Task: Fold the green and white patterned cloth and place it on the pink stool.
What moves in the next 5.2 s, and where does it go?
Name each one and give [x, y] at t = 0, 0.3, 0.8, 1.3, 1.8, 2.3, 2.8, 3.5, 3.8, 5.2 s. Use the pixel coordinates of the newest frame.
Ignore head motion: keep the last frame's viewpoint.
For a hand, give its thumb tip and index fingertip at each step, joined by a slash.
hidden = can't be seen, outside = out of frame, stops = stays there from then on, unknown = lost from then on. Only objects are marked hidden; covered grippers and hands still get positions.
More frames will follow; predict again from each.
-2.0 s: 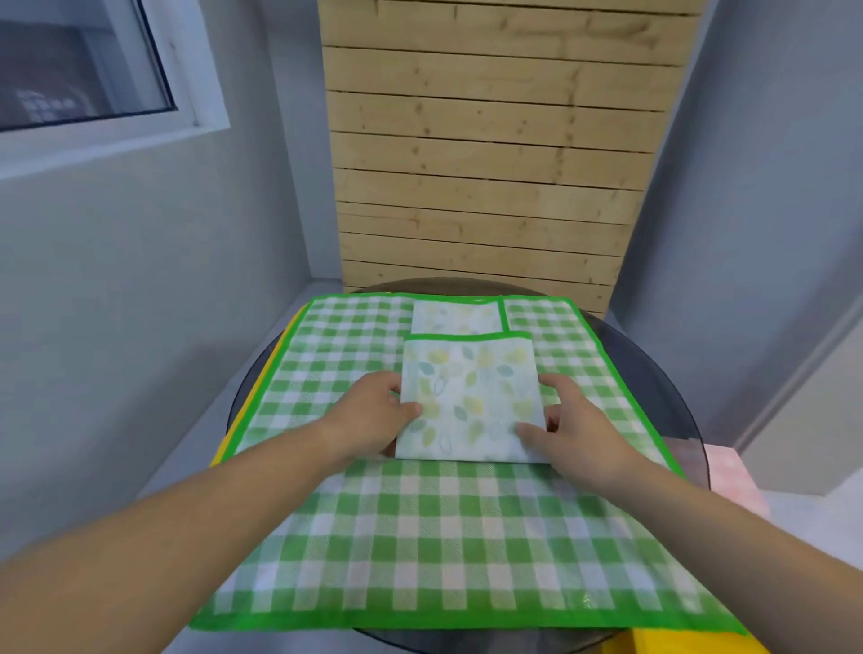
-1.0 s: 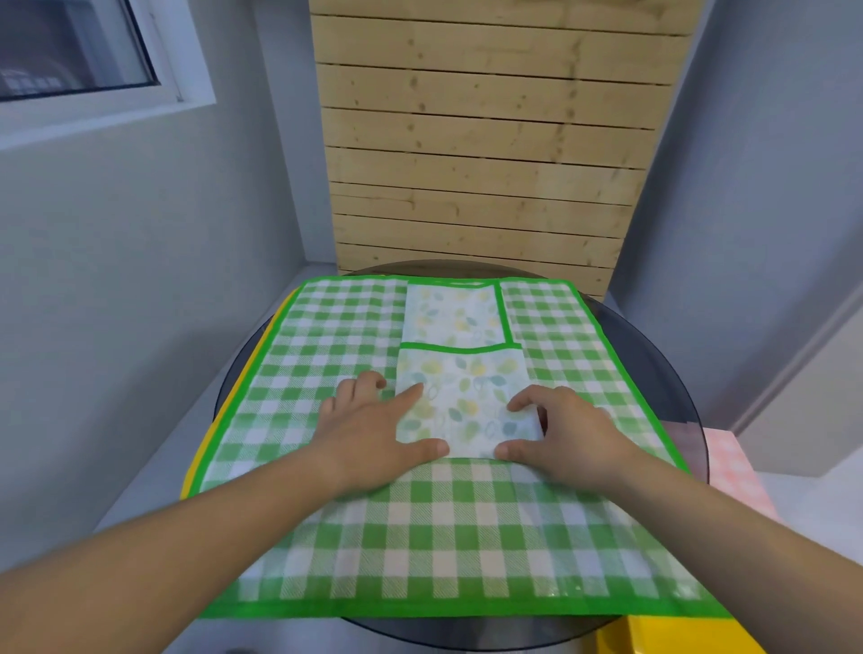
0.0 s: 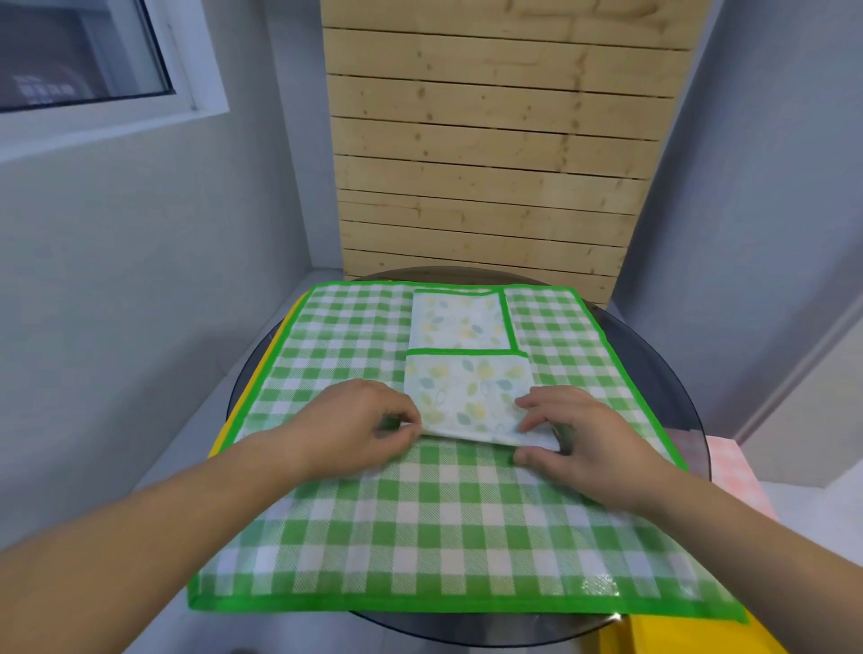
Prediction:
white leaf-patterned cloth with green trim: [467, 378] [475, 372] [469, 381] [464, 399] [465, 400] [468, 401] [505, 389] outside [773, 486] [743, 487]
left hand: [421, 426]/[424, 429] [409, 330]/[403, 362] [412, 416]/[402, 398] [430, 431]/[409, 416] [440, 433]/[435, 386] [424, 398]/[409, 380] [470, 384]/[447, 350] outside/[794, 445] [764, 502]/[702, 448] outside/[853, 446]
right hand: [515, 457]/[518, 438] [534, 414]/[523, 390] [525, 393]/[532, 359] [504, 422]/[513, 395] [518, 425]/[516, 386] [528, 383]/[528, 376] [564, 392]/[562, 383] outside [828, 496]/[815, 472] outside

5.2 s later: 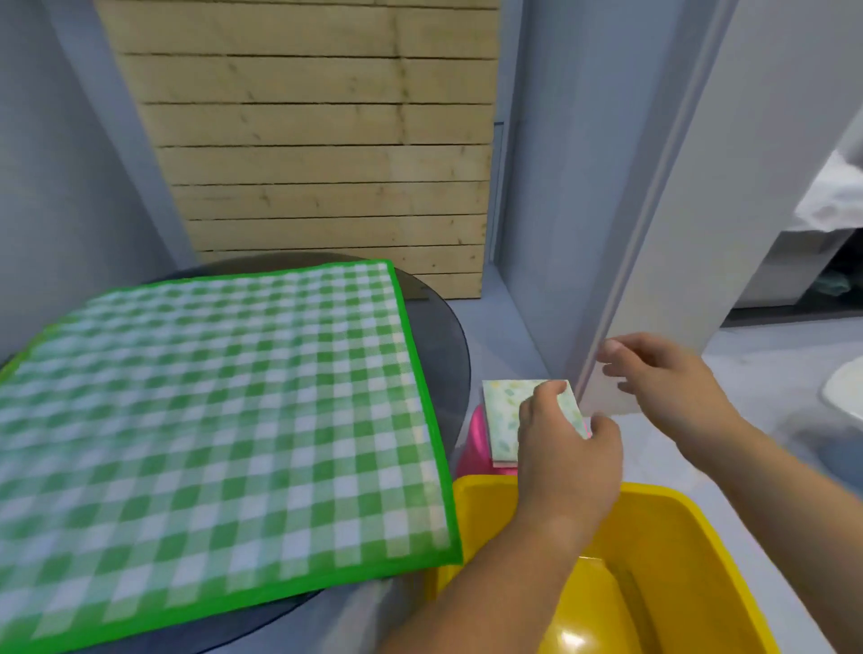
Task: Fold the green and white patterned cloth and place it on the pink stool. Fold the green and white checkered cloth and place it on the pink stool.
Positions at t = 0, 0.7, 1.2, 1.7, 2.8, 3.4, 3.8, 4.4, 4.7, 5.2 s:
green and white checkered cloth: [229, 418] [282, 402] [287, 405] [278, 386] [312, 373] [311, 375] [325, 381] [325, 364] [313, 353] [305, 375]
left hand: [597, 406]/[569, 372] [49, 628]/[48, 601] outside/[45, 610] outside [131, 334]/[129, 346] [188, 347]/[200, 331] [189, 349]/[200, 330] [179, 348]/[190, 353] [153, 353]/[163, 323] [134, 430]/[166, 370]
right hand: [606, 343]/[594, 353] [113, 607]/[134, 581] [86, 643]/[121, 626] [69, 528]/[90, 540] [294, 313]/[303, 323] [288, 304]/[297, 306] [269, 272]/[289, 256] [252, 226]/[257, 233] [239, 236]/[250, 243] [256, 414]/[259, 419]

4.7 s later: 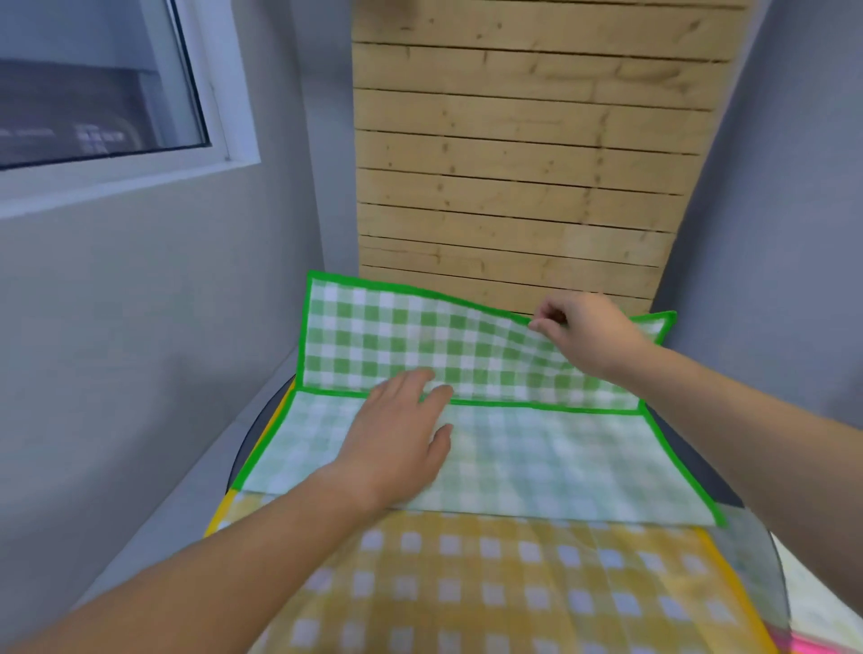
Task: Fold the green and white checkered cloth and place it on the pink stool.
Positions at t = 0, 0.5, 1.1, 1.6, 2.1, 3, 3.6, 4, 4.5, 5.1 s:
green and white checkered cloth: [479, 418] [479, 458] [478, 466] [482, 466] [461, 505] [492, 525] [492, 539] [496, 539] [494, 449] [487, 446]
left hand: [447, 425]/[445, 393] [451, 511]/[451, 443] [439, 523]/[442, 458] [383, 436]/[367, 396] [370, 481]/[354, 479] [456, 588]/[444, 514] outside outside [450, 375]/[427, 372] [462, 496]/[445, 475]
right hand: [532, 323]/[541, 331] [547, 516]/[555, 525] [544, 539]/[544, 523] [548, 529]/[542, 534] [597, 499]/[579, 499] [551, 586]/[544, 542] outside outside [550, 483]/[544, 464] [542, 476]/[541, 465]

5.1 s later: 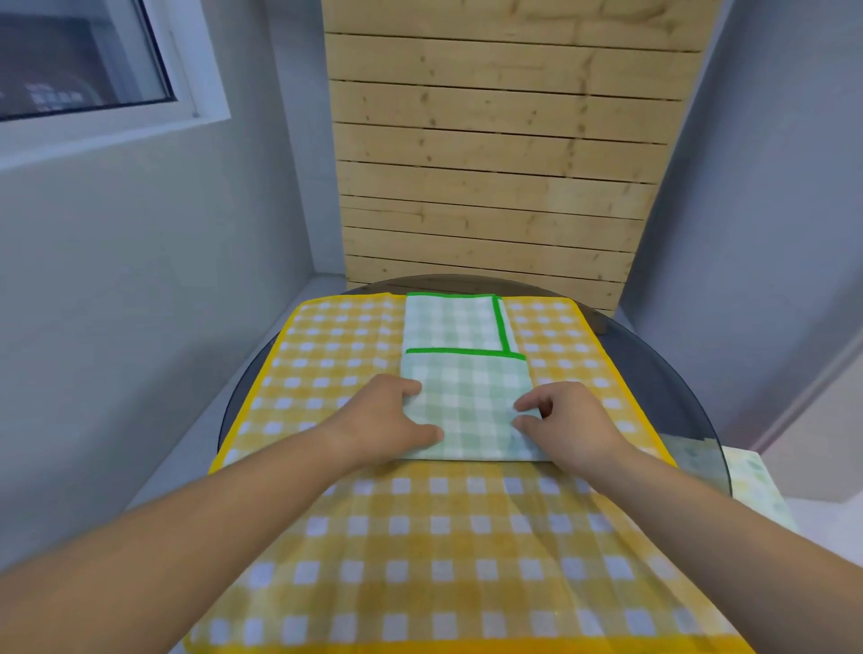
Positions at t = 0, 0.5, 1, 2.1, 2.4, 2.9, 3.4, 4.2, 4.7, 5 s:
green and white checkered cloth: [465, 387] [462, 388] [464, 389] [464, 376] [484, 383] [484, 376] [478, 398] [477, 399] [480, 400] [496, 407]
left hand: [442, 432]/[426, 415] [457, 448]/[417, 392] [419, 451]/[417, 395] [409, 416]/[405, 422] [399, 359]/[397, 371] [412, 411]/[407, 386] [431, 411]/[421, 382] [427, 427]/[419, 385] [446, 392]/[425, 366] [462, 395]/[440, 369]
right hand: [518, 412]/[517, 403] [474, 454]/[504, 404] [534, 454]/[520, 420] [530, 420]/[534, 425] [538, 430]/[527, 397] [547, 415]/[540, 425] [523, 425]/[527, 405] [533, 437]/[529, 415] [528, 385]/[537, 378] [545, 401]/[547, 384]

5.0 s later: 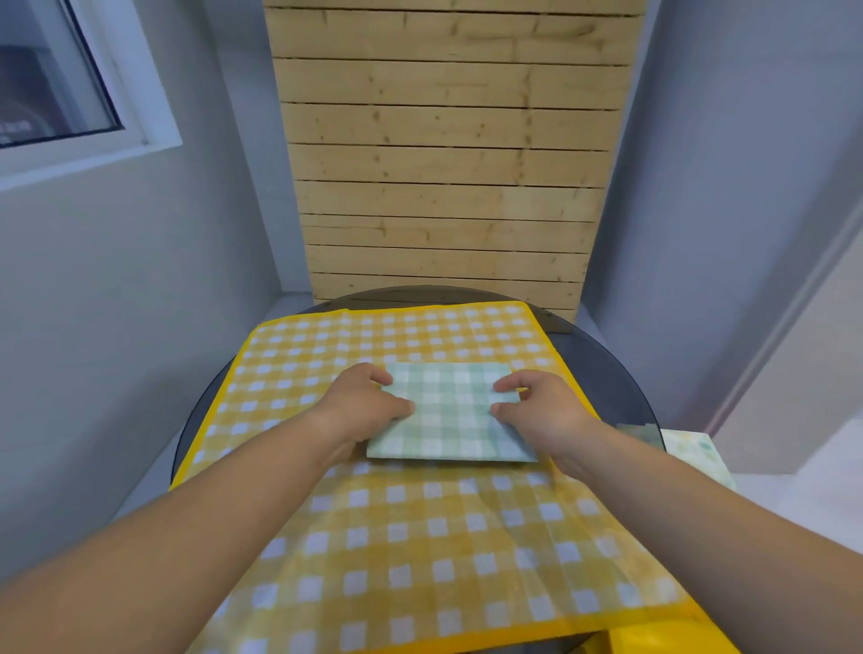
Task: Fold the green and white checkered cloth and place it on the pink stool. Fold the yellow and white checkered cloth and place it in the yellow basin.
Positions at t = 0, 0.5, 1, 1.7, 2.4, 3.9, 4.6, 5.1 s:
green and white checkered cloth: [450, 411] [708, 375] [781, 468] [682, 469] [703, 474] stops
yellow and white checkered cloth: [415, 476] [415, 476] [415, 476] [415, 476] [415, 476] [412, 455] [410, 451] [401, 394]
left hand: [415, 403]/[394, 379] [663, 388]/[668, 347] [764, 478]/[711, 436] [676, 479]/[631, 445] [808, 401]/[754, 359] [408, 637]/[412, 552] [402, 641]/[402, 575] [389, 437]/[373, 443]
right hand: [494, 401]/[497, 385] [770, 374]/[765, 343] [839, 471]/[831, 443] [719, 469]/[714, 451] [813, 386]/[794, 399] [431, 633]/[442, 634] [440, 578]/[455, 591] [463, 473]/[485, 475]

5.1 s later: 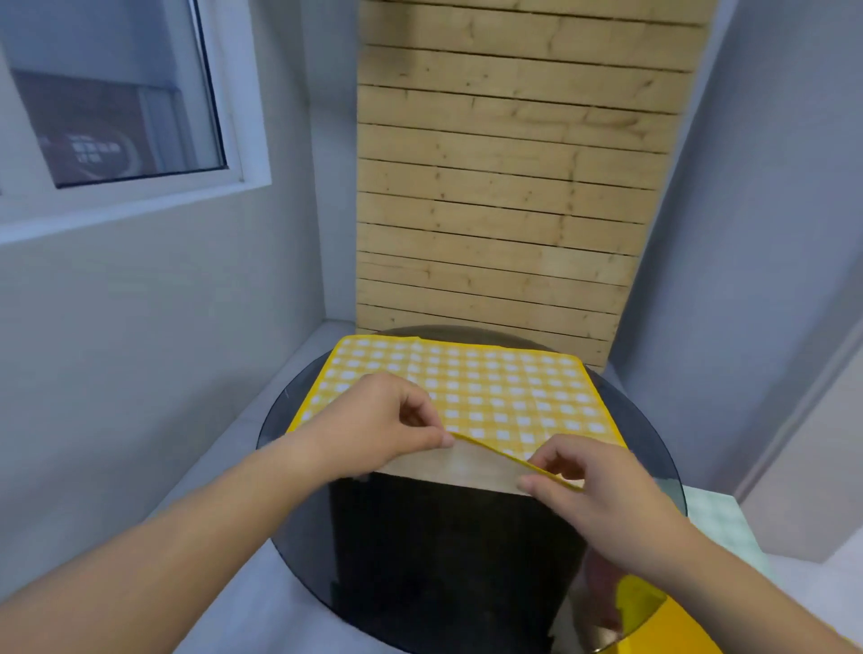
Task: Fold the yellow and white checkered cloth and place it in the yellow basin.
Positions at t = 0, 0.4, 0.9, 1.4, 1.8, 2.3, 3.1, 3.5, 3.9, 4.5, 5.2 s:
yellow and white checkered cloth: [461, 411] [470, 417] [467, 429] [462, 425] [464, 421] [475, 433] [480, 432] [471, 430] [455, 432] [465, 454] [472, 451]
left hand: [456, 442]/[442, 444] [443, 352]/[432, 355] [440, 381]/[439, 385] [436, 383]/[441, 378] [448, 457]/[454, 430] [458, 478]/[461, 450] [399, 466]/[382, 423] [429, 443]/[429, 406] [460, 464]/[452, 418] [460, 441]/[449, 411] [459, 440]/[448, 409]
right hand: [513, 477]/[530, 482] [547, 374]/[563, 382] [533, 391]/[539, 394] [465, 451]/[468, 418] [467, 458]/[472, 424] [482, 483]/[484, 445] [469, 483]/[477, 442] [466, 482]/[476, 439] [554, 465]/[552, 434] [503, 365]/[510, 358] [495, 347]/[500, 346]

